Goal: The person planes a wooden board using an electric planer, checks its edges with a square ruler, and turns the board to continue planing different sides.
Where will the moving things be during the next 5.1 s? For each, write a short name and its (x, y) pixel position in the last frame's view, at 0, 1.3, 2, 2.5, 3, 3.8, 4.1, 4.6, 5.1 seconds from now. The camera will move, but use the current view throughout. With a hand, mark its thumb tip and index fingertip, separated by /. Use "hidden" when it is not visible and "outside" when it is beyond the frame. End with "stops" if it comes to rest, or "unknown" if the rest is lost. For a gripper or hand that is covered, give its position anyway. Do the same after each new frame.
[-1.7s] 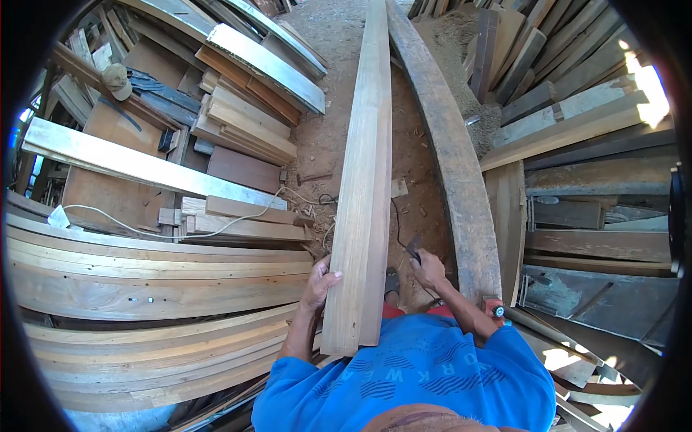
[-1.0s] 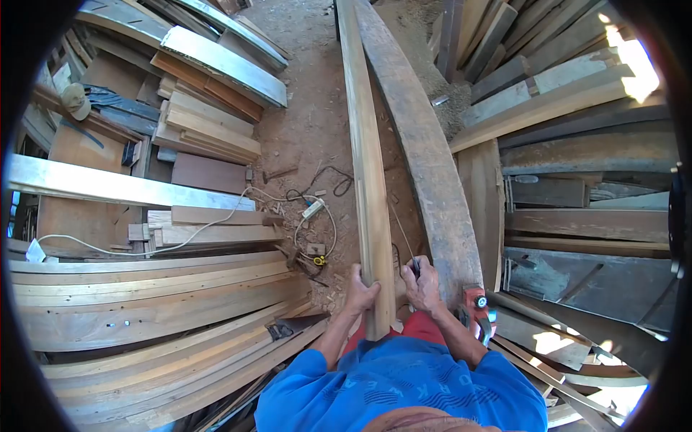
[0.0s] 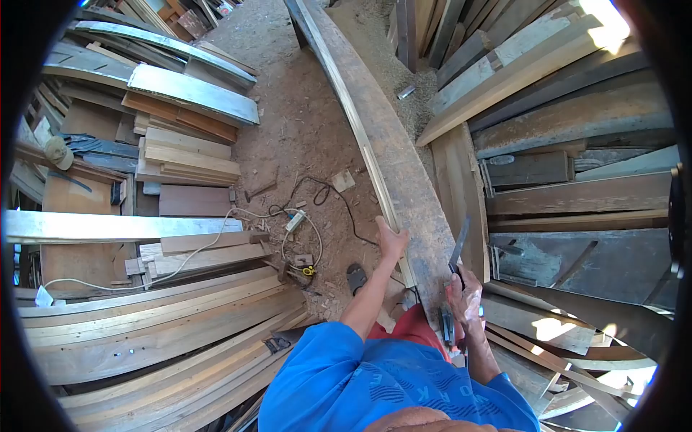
long pale wooden board: (365, 151) (266, 189) (269, 192) (259, 212) (265, 214) (276, 227) (270, 217) (260, 200) (273, 248)
metal try square with dark handle: (458, 246) (327, 219) (335, 270) (400, 193) (298, 146) (291, 141) (372, 140) (355, 240) (335, 238)
left hand: (405, 228)/(385, 219) (290, 361)/(290, 337) (258, 231)/(289, 230) (229, 293)/(278, 289) (240, 321)/(276, 311) (260, 330)/(281, 314) (247, 327)/(281, 319) (235, 318)/(273, 309) (248, 315)/(269, 312)
right hand: (454, 275)/(457, 266) (297, 223)/(301, 228) (272, 298)/(284, 297) (359, 205)/(360, 203) (283, 155)/(284, 150) (282, 150)/(286, 146) (331, 171)/(333, 173) (340, 246)/(342, 250) (285, 188)/(282, 195)

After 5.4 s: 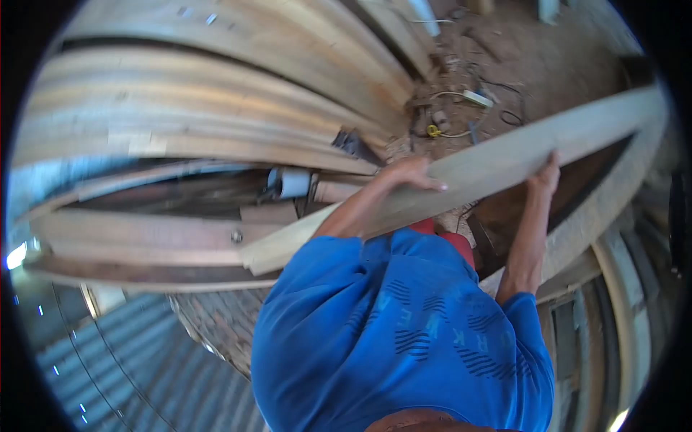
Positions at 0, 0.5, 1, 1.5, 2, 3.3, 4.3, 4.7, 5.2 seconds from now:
long pale wooden board: (487, 167) (514, 165) (549, 171) (569, 168) (558, 165) (566, 186) hidden hidden hidden
left hand: (440, 193)/(432, 172) (432, 202)/(429, 180) (406, 230)/(414, 207) (412, 241)/(419, 238) (538, 188)/(536, 178) (372, 245)/(380, 221) (616, 322)/(643, 281) unknown
right hand: (556, 150)/(543, 143) (551, 162)/(538, 155) (556, 178)/(539, 162) (580, 167)/(566, 152) (497, 194)/(479, 182) (564, 194)/(553, 188) unknown

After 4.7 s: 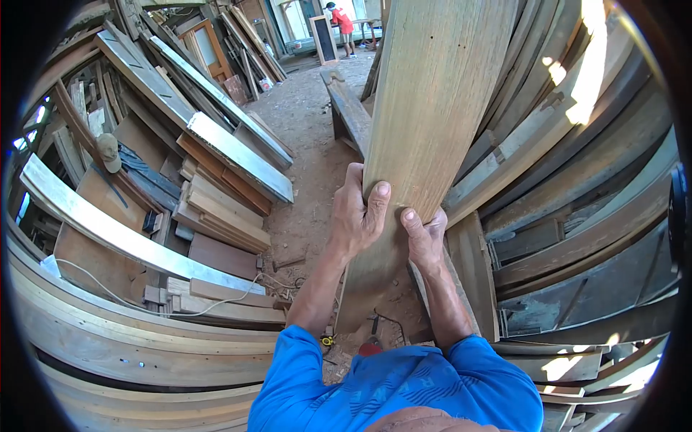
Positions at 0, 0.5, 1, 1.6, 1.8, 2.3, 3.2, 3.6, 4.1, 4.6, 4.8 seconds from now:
long pale wooden board: (416, 151) (387, 134) (435, 174) (489, 295) (482, 321) (430, 317) (400, 253) (403, 258) (399, 255) (387, 267) (386, 266)
left hand: (392, 186)/(373, 178) (330, 172)/(335, 171) (334, 223)/(333, 220) (395, 273)/(413, 263) (410, 288)/(426, 284) (372, 282)/(391, 280) (396, 239)/(392, 245) (393, 242)/(392, 246) (411, 323)/(410, 321) (383, 268)/(386, 273) (382, 267)/(386, 272)
right hand: (407, 211)/(403, 192) (395, 218)/(416, 150) (477, 138)/(491, 132) (616, 337)/(643, 292) (603, 379)/(629, 332) (526, 414)/(540, 400) (440, 405)/(447, 396) (432, 381)/(442, 382) (406, 273)/(417, 278) (415, 356)/(423, 357) (403, 349)/(412, 351)

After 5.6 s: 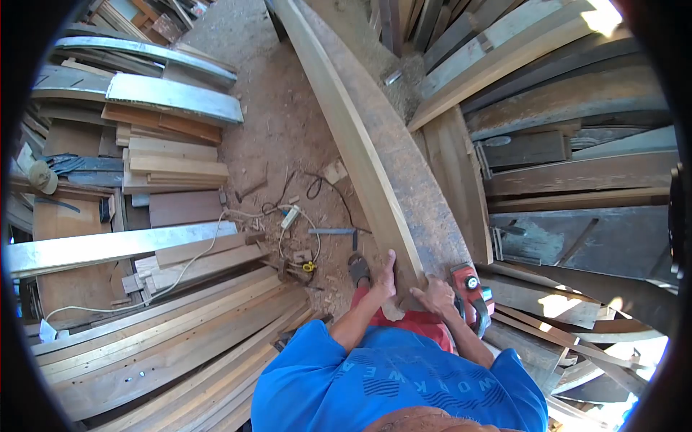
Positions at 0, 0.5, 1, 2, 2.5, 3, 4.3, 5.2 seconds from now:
long pale wooden board: (360, 157) (254, 250) (83, 306) (101, 122) (154, 92) (355, 120) (341, 75) (341, 75)
red electric planer: (471, 299) (471, 299) (471, 299) (471, 299) (471, 299) (471, 299) (465, 302) (336, 164)
black planer power cord with yellow tape: (305, 169) (305, 169) (305, 169) (305, 169) (305, 169) (305, 169) (305, 169) (280, 248)
left hand: (389, 251)/(398, 251) (303, 220)/(403, 175) (118, 225)/(173, 126) (156, 101)/(214, 10) (191, 90)/(296, 4) (424, 202)/(411, 196) (414, 329)/(429, 307) (234, 222)/(239, 214)
right hand: (412, 292)/(428, 281) outside unknown

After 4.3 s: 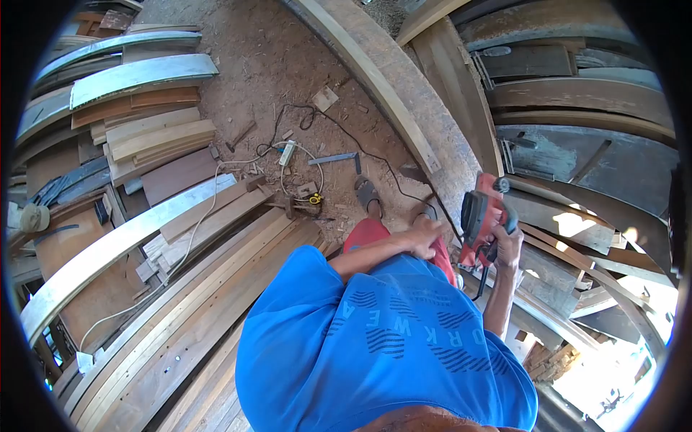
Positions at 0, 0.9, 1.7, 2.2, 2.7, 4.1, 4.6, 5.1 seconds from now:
red electric planer: (484, 219) (324, 82) outside outside (317, 6) outside outside outside
black planer power cord with yellow tape: (378, 160) (322, 178) (313, 140) (292, 103) (320, 134) (323, 123) (321, 105) (297, 73)
left hand: (434, 250)/(446, 226) (227, 174)/(230, 163) (233, 150)/(236, 149) (228, 131)/(233, 129) (251, 126)/(254, 124) (259, 103)/(261, 101) (258, 98)/(263, 95) (248, 80)/(253, 82)
right hand: (494, 223)/(496, 215) (339, 53)/(338, 73) outside outside (314, 0)/(323, 12) outside outside outside

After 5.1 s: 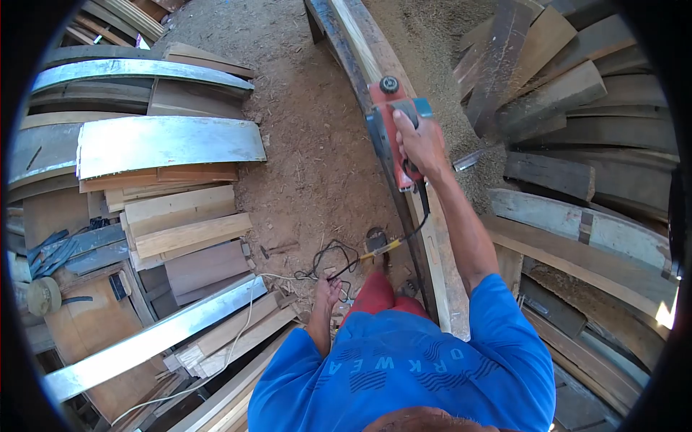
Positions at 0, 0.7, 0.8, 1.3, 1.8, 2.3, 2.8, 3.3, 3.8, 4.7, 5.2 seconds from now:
long pale wooden board: (376, 86) (376, 86) (376, 86) (376, 86) (376, 86) (376, 86) (376, 86) (376, 86) (376, 86) (440, 338) (441, 340)
red electric planer: (397, 127) (419, 191) (434, 243) (451, 324) (478, 330) (455, 371) (450, 328) (462, 402) (458, 429) (463, 413) (469, 408)
black planer power cord with yellow tape: (370, 255) (378, 267) (384, 290) (391, 328) (392, 328) (397, 342) (386, 323) (396, 360) (403, 381) (382, 339) (382, 339)
left hand: (326, 271)/(331, 273) (335, 287)/(336, 289) (339, 299)/(340, 301) (348, 321)/(352, 320) (354, 329)/(354, 332) (361, 343)/(361, 345) (348, 355)/(350, 358) (356, 370)/(356, 372) (375, 383)/(374, 384) (447, 392)/(445, 377) (408, 399)/(405, 400)
right hand: (396, 114)/(400, 136) (422, 182)/(425, 198) (439, 248)/(440, 259) (454, 337)/(452, 331) (493, 336)/(481, 333) (457, 382)/(454, 379) (462, 332)/(452, 333) (474, 405)/(468, 400) (467, 430)/(467, 424) (466, 416)/(477, 410) (444, 392)/(453, 383)

